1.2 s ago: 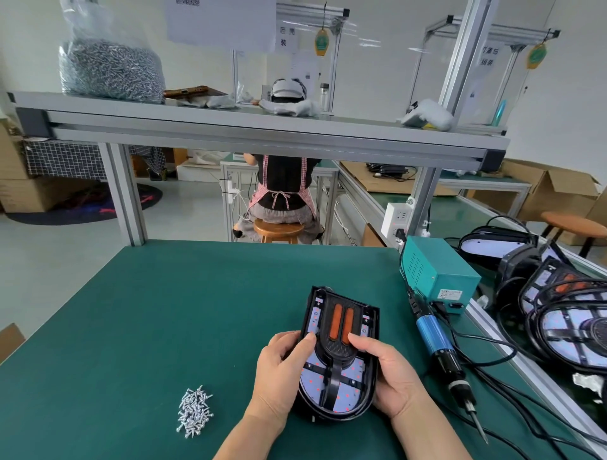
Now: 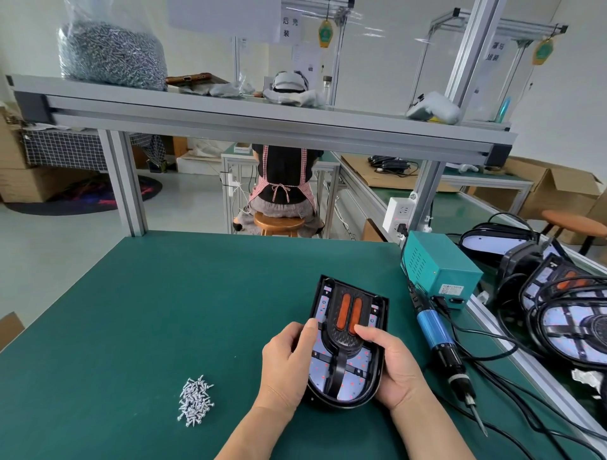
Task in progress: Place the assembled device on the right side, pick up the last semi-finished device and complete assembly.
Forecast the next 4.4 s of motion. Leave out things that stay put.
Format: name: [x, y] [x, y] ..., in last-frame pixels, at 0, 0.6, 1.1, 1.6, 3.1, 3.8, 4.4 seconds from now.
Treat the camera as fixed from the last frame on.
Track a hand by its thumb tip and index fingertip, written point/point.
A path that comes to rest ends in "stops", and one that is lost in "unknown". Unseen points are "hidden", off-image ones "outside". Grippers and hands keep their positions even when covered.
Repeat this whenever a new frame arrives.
black LED lamp with orange strips: [343, 341] [397, 309] [421, 303] [469, 301] outside outside outside
left hand: [314, 318]/[301, 352] [340, 352]/[348, 346] [385, 367]/[353, 323] [391, 375]/[358, 324] unknown
right hand: [348, 333]/[330, 326] [400, 305]/[394, 291] [427, 302]/[425, 288] [476, 300]/[476, 286] outside outside outside

